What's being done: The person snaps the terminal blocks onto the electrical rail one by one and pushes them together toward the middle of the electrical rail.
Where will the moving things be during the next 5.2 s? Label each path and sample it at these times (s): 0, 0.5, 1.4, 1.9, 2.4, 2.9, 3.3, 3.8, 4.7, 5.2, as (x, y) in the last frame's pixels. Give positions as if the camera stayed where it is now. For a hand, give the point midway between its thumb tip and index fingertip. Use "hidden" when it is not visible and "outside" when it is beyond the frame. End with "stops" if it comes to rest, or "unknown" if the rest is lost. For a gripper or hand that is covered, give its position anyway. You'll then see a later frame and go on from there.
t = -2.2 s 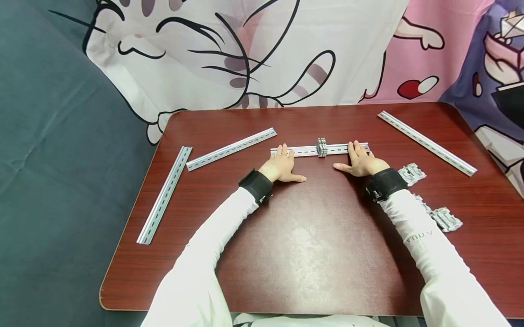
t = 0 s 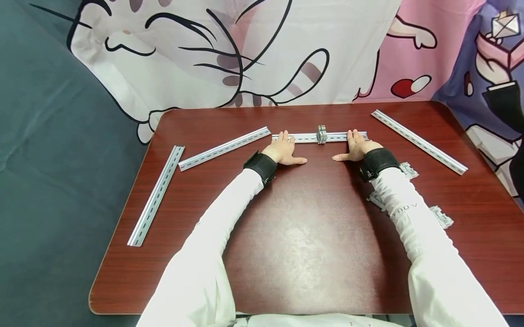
slotted metal rail with clustered terminal blocks: (320, 137) (321, 133) (318, 124) (316, 122) (310, 121) (303, 121) (300, 120) (297, 120) stops

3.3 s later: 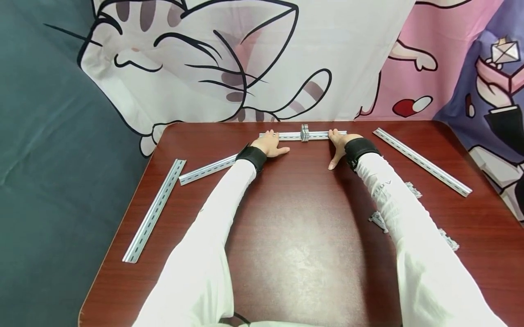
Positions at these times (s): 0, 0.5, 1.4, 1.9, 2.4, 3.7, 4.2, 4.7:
slotted metal rail: (224, 163) (224, 163) (224, 163) (224, 163) (224, 163) (259, 176) (280, 186) (294, 198)

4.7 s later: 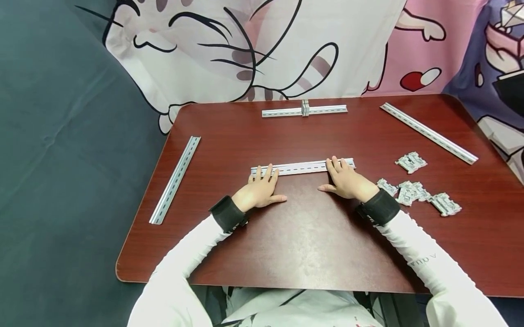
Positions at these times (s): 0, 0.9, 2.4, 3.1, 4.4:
slotted metal rail: (303, 168) (310, 176) (301, 179) stops
gray terminal block: (387, 187) (384, 187) (278, 182) (261, 179) hidden
left hand: (276, 183) (262, 192) (252, 192) stops
right hand: (317, 173) (376, 186) (274, 182) (262, 180) (256, 179)

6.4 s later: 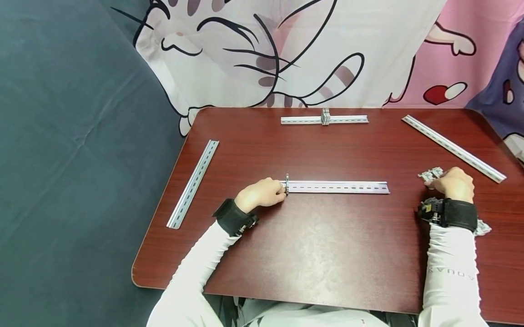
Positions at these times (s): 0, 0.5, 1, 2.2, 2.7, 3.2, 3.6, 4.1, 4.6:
gray terminal block: (428, 177) (424, 179) (418, 181) (307, 182) (298, 186) stops
right hand: (433, 184) (432, 185) (422, 187) (307, 182) (296, 187) stops

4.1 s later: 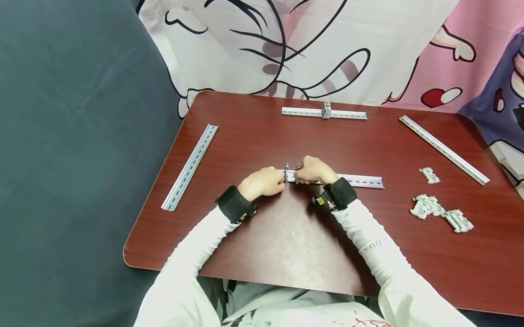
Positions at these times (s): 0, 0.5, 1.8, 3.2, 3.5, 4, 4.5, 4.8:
gray terminal block: (430, 175) (430, 175) (430, 175) (428, 173) (415, 171) (392, 170) (370, 178) (367, 179)
right hand: (294, 180) (295, 179) (339, 171) (426, 176) (414, 171) (386, 168) (364, 177) (362, 180)

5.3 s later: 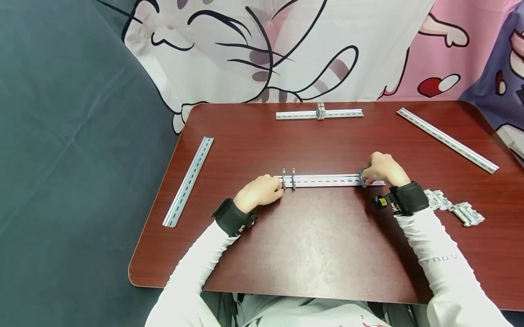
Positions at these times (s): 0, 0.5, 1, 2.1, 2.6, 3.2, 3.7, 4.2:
gray terminal block: (294, 179) (294, 179) (294, 179) (294, 179) (294, 179) (293, 177) (294, 177) (312, 176)
gray terminal block: (363, 178) (364, 178) (364, 178) (340, 178) (330, 177) (330, 177) (330, 177) hidden
right hand: (361, 178) (361, 178) (360, 180) (337, 179) (327, 180) (290, 181) (289, 184) (309, 183)

